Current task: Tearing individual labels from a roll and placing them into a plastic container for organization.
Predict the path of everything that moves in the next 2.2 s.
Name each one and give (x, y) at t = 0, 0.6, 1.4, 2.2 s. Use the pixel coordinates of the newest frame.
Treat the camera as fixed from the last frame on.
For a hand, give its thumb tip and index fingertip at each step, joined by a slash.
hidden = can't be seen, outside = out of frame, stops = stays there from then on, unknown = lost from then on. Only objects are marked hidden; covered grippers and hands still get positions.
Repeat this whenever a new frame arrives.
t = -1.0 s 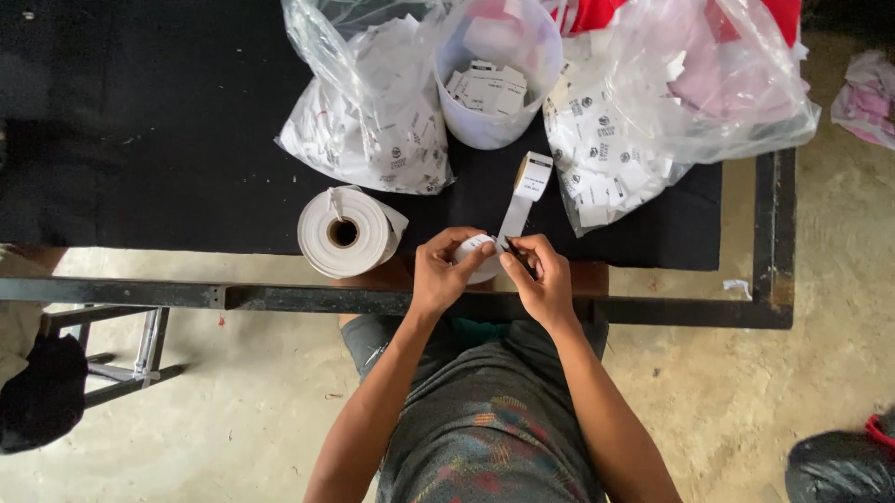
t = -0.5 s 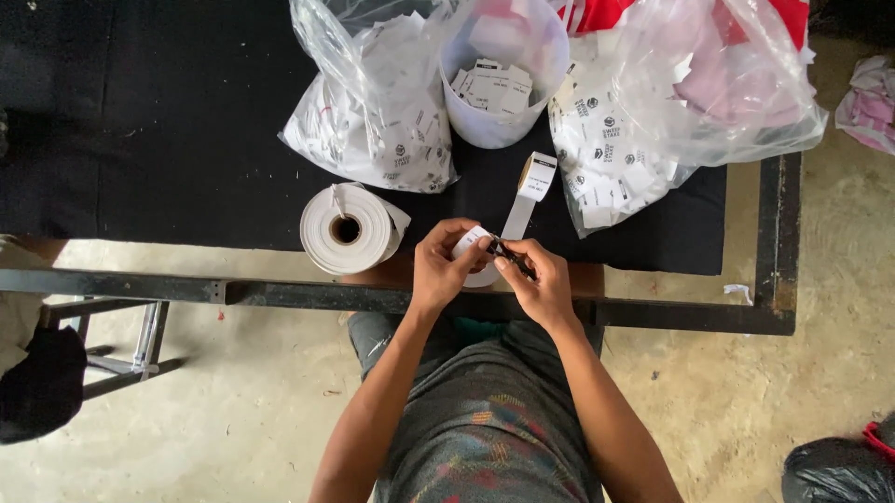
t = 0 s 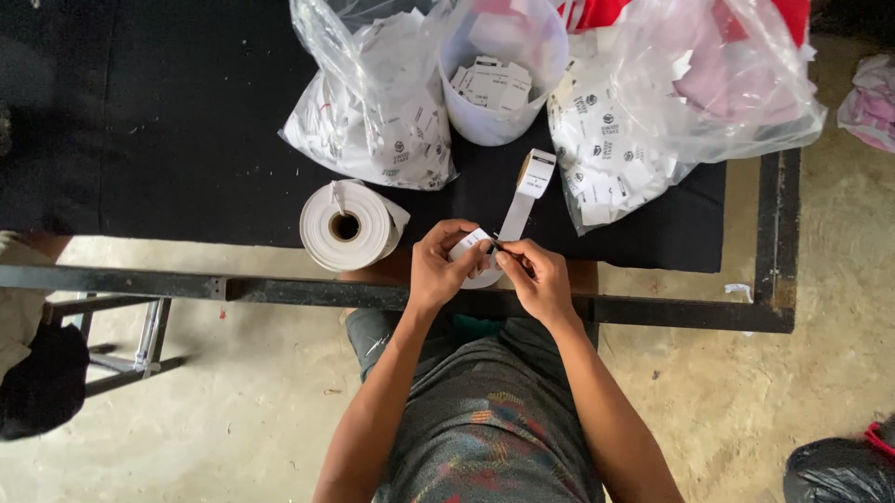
left hand: (487, 244)/(477, 229) (491, 246)/(480, 231) (493, 248)/(484, 235) (491, 246)/(492, 241)

